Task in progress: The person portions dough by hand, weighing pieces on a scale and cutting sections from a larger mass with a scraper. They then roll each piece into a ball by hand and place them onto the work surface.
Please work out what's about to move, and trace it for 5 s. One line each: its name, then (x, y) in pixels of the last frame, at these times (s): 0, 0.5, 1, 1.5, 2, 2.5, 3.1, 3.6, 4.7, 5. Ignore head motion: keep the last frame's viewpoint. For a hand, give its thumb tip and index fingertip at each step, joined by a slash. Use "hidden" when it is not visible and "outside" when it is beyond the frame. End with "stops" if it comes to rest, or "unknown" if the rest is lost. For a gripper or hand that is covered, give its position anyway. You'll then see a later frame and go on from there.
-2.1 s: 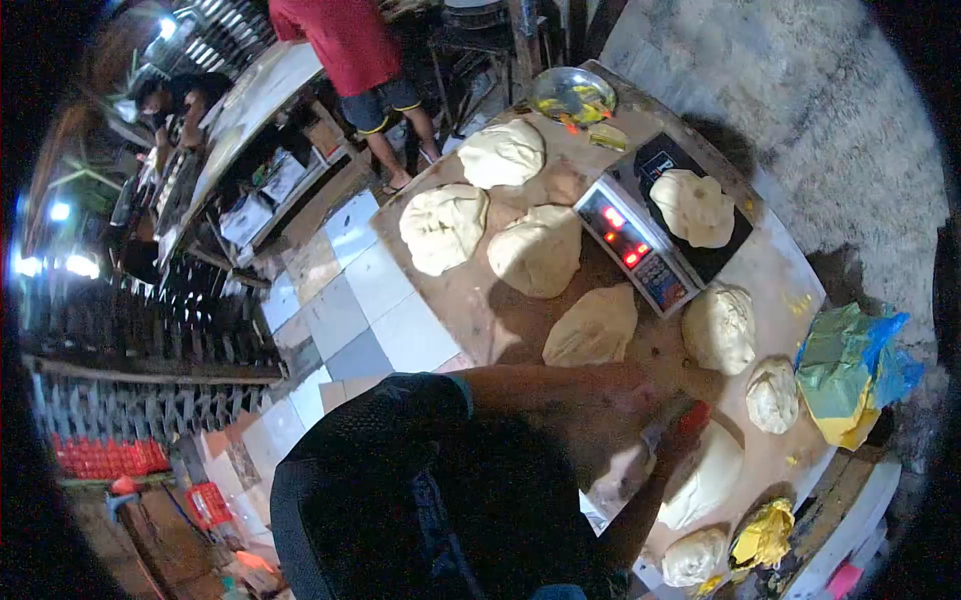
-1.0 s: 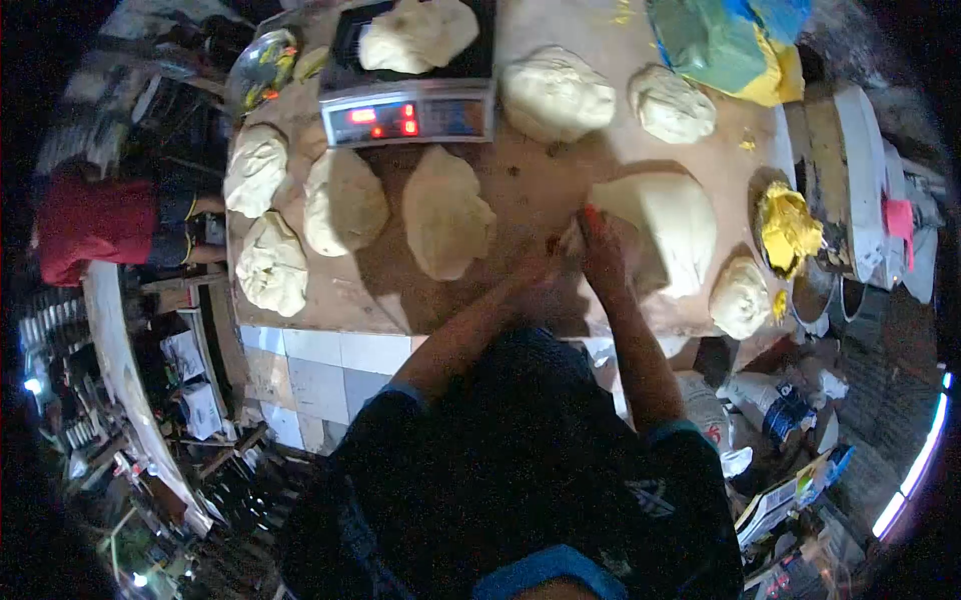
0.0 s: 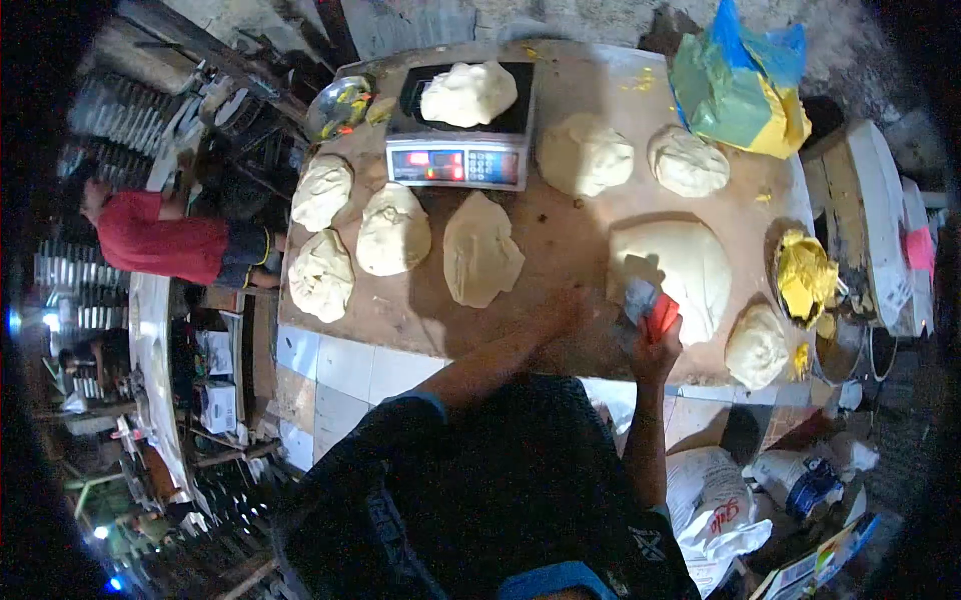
red-handled dough scraper: (650, 307) (633, 311) (523, 203) (419, 120) (617, 342) (586, 340) stops
large dough mass: (674, 274) (674, 274) (674, 274) (674, 274) (674, 274) (674, 274) (674, 274) (674, 274) (673, 309) (675, 308)
rounded dough portion: (468, 93) (468, 93) (468, 93) (468, 93) (468, 93) (468, 93) (496, 79) (628, 202) (747, 241) (728, 248)
left hand: (592, 306)/(587, 291) (571, 290)/(573, 285) (423, 106)/(420, 107) (388, 115)/(387, 112) (639, 283)/(645, 251) (427, 116)/(405, 105) (445, 120)/(445, 99) (581, 174)/(598, 149) (767, 223)/(750, 192) (743, 250)/(741, 219)
right hand: (643, 311)/(661, 306) (627, 322)/(655, 302) (531, 209)/(550, 188) (418, 125)/(431, 105) (625, 338)/(636, 332) (586, 259)/(600, 269) (507, 58)/(509, 52) (666, 171)/(669, 145) (648, 341)/(664, 321) (653, 352)/(675, 331)

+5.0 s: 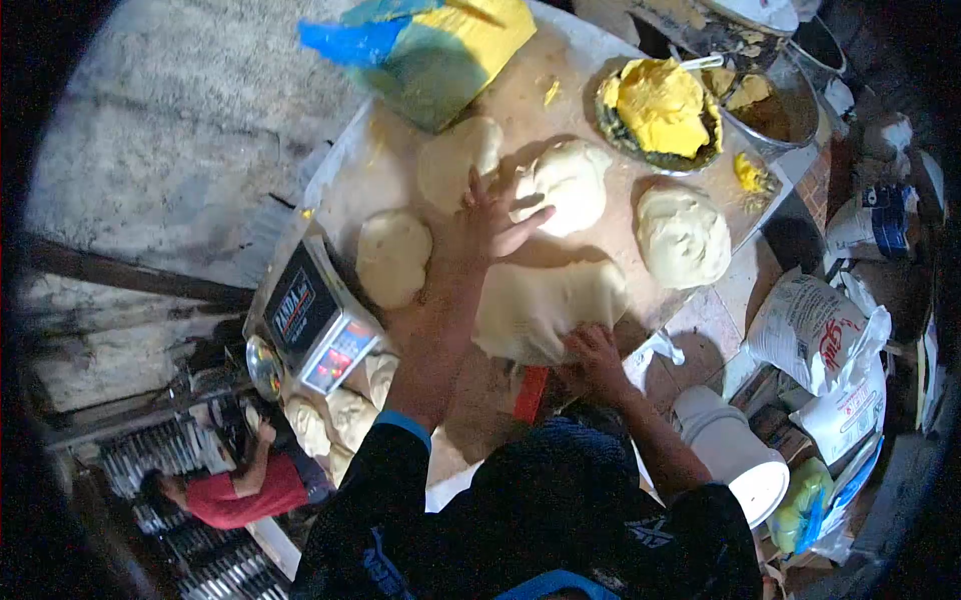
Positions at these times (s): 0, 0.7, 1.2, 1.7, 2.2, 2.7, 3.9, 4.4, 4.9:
red-handled dough scraper: (521, 391) (521, 383) (505, 331) (460, 368) (519, 402) (444, 360) (527, 390) (460, 360) (458, 342)
large dough mass: (550, 310) (518, 314) (505, 307) (487, 352) (508, 340) (463, 378) (497, 343) (544, 328) (554, 317)
left hand: (543, 203)/(519, 171) (461, 334)/(434, 308) (508, 339)/(506, 307) (489, 420)/(484, 403) (501, 360)/(458, 336) (450, 443)/(437, 419) (436, 344)/(427, 313) (487, 377)/(484, 368) (274, 345)/(283, 332)
right hand: (559, 371)/(564, 334) (525, 384)/(543, 368) (536, 345)/(528, 316) (488, 373)/(478, 358) (527, 404)/(520, 379) (470, 370)/(445, 352) (536, 394)/(543, 373) (473, 371)/(466, 345) (473, 349)/(469, 331)

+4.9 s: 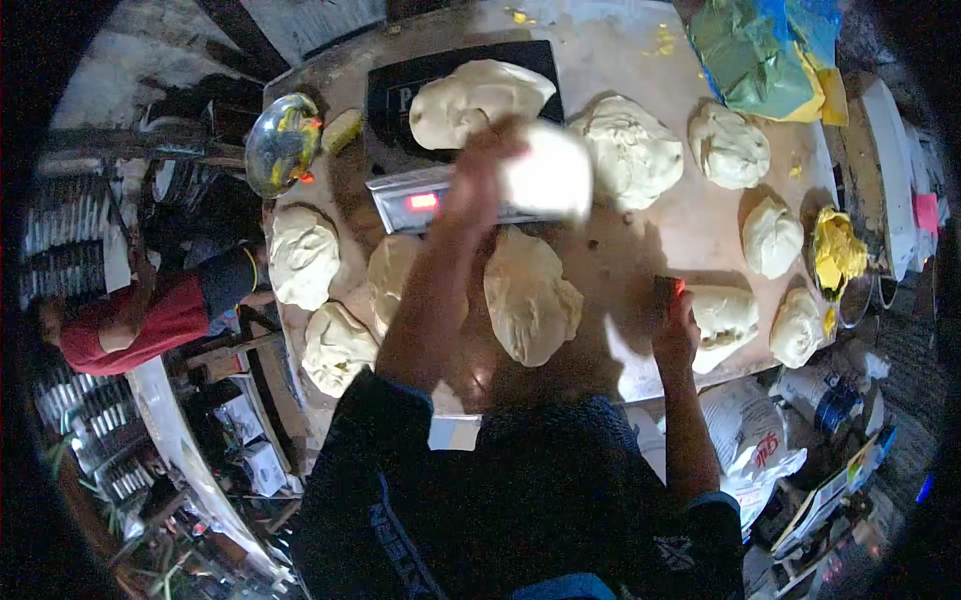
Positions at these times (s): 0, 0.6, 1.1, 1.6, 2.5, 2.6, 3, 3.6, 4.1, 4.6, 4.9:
red-handled dough scraper: (668, 295) (677, 316) (711, 380) (678, 345) (658, 310) (673, 332) (733, 364) (650, 352) (698, 381) (664, 310) (656, 332)
left hand: (514, 137)/(530, 130) (527, 193)/(513, 172) (646, 331)/(638, 315) (635, 334)/(632, 326) (592, 261)/(586, 236) (608, 317)/(606, 304) (649, 321)/(645, 316) (421, 180)/(420, 172) (673, 308)/(665, 306) (637, 304)/(630, 302) (543, 179)/(511, 153)
right hand: (667, 308)/(681, 292) (679, 331)/(699, 310) (712, 392)/(732, 377) (679, 353)/(697, 340) (659, 320)/(675, 306) (671, 344)/(692, 328) (730, 382)/(747, 371) (652, 357)/(672, 347) (694, 389)/(718, 376) (664, 327)/(681, 315) (651, 332)/(674, 325)

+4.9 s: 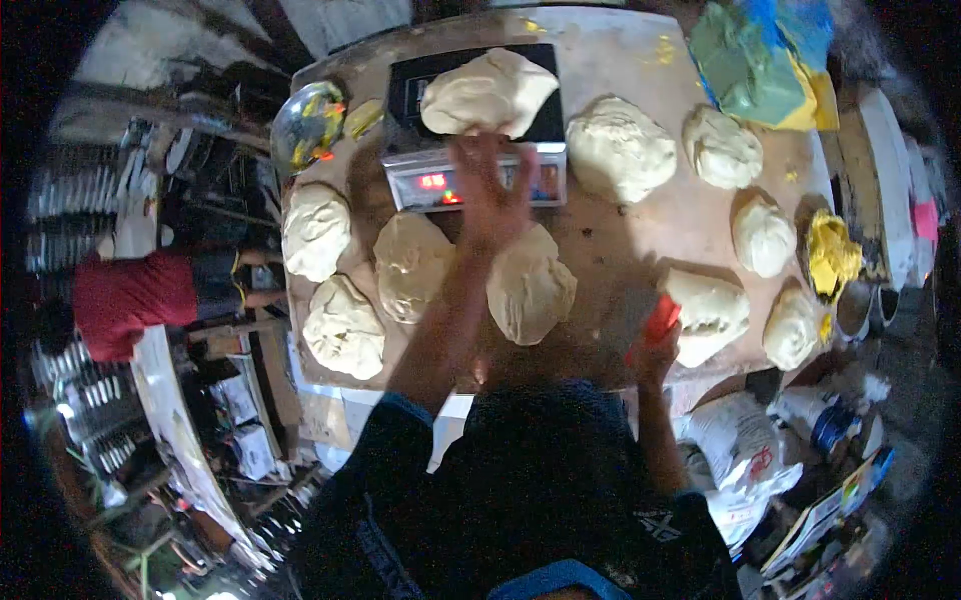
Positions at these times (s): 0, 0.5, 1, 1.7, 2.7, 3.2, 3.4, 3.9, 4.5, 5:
red-handled dough scraper: (647, 319) (619, 340) (619, 340) (619, 340) (619, 340) (619, 340) (624, 337) (634, 399) (719, 333) (699, 320)
large dough mass: (704, 313) (704, 313) (704, 313) (704, 313) (720, 337) (739, 369) (721, 367) (721, 367) (710, 338) (696, 344)
folded dough portion: (486, 93) (486, 93) (530, 82) (583, 266) (663, 257) stops
left hand: (536, 149)/(509, 128) (432, 123)/(386, 102) (456, 141)/(451, 109) (577, 271)/(572, 228) (689, 255)/(674, 223) (621, 384)/(629, 346) (586, 383)/(590, 355) (654, 396)/(664, 373) (696, 367)/(708, 355) (659, 391)/(676, 369)
right hand: (641, 316)/(664, 311) (555, 145)/(557, 124) (538, 60)/(529, 46) (621, 254)/(637, 177) (711, 352)/(713, 350) (740, 390)/(753, 378) (646, 367)/(666, 351) (641, 416)/(649, 410) (735, 365)/(751, 347) (710, 344)/(722, 321)

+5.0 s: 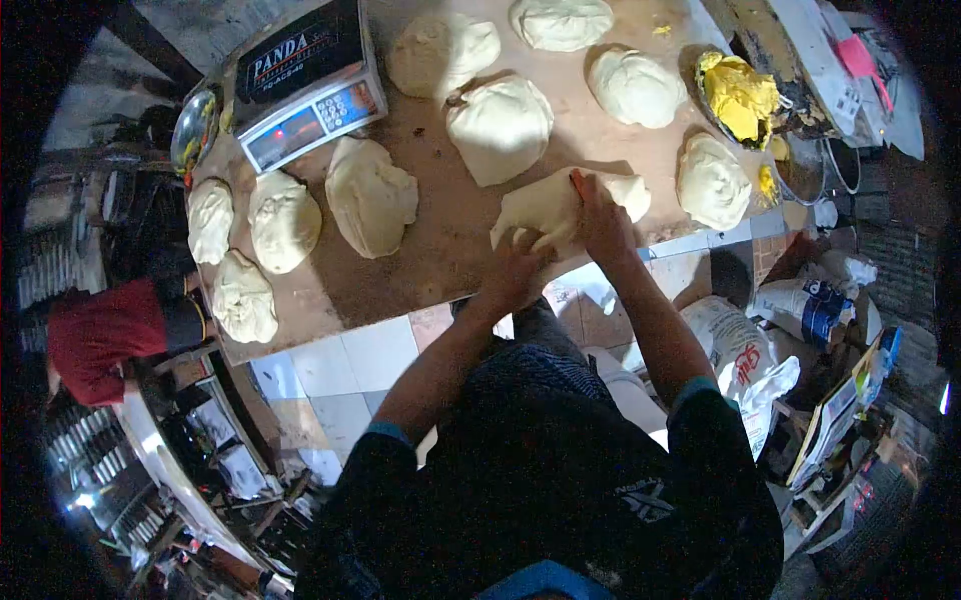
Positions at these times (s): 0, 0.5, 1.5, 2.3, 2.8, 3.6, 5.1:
red-handled dough scraper: (578, 187) (599, 217) (567, 210) (639, 220) (640, 248) (569, 179) (437, 127)
large dough mass: (571, 207) (582, 212) (605, 193) (605, 193) (602, 200) (592, 191) (592, 191)
left hand: (543, 273)/(551, 238) (575, 241)/(571, 182) (275, 34)/outside (570, 189)/(567, 161) (567, 218)/(563, 202) (246, 33)/(266, 25) (287, 66)/(285, 58)
right hand: (587, 201)/(589, 169) (629, 234)/(636, 199) (547, 209)/(563, 179) (631, 226)/(659, 213) (641, 260)/(665, 243) (547, 192)/(572, 155) (424, 125)/(442, 103)

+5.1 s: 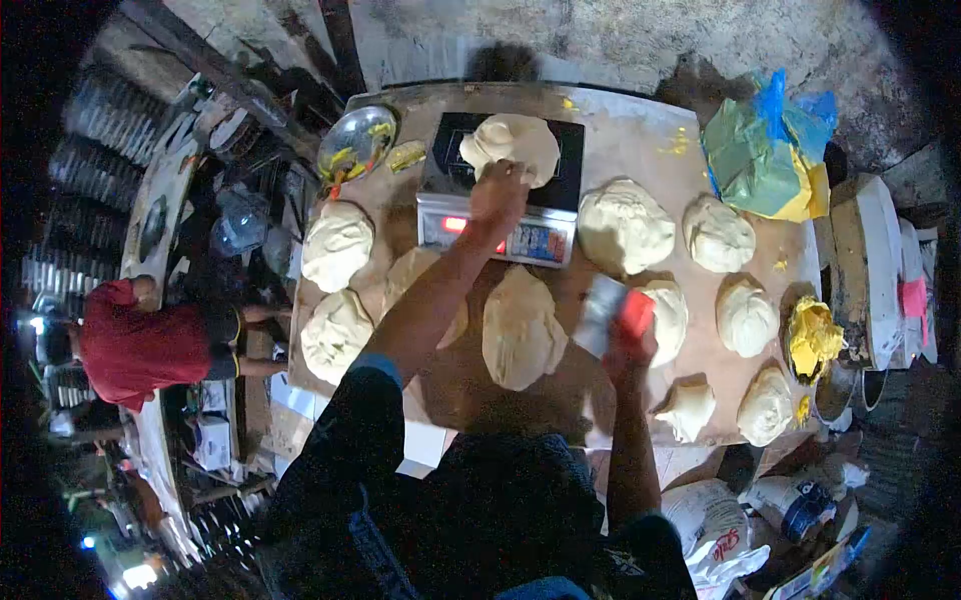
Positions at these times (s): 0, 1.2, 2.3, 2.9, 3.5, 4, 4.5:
red-handled dough scraper: (616, 316) (759, 484) (619, 417) stops
large dough mass: (688, 409) (704, 420) (667, 373) (667, 373) (721, 427) (761, 449) (587, 184)
lumpy dough portion: (510, 148) (510, 148) (510, 148) (561, 140) (779, 498) (750, 520) (700, 395)
left hand: (518, 180)/(518, 169) (670, 450)/(693, 416) (446, 179)/(443, 166) (498, 188)/(492, 154) (683, 430)/(709, 387) (739, 415)/(753, 391) (581, 151)/(591, 104)
right hand: (615, 318)/(635, 307) (759, 485)/(769, 492) (591, 300)/(603, 287) (592, 121)/(582, 112) (798, 529)/(818, 499) (774, 548)/(797, 517) (723, 390)/(727, 376)

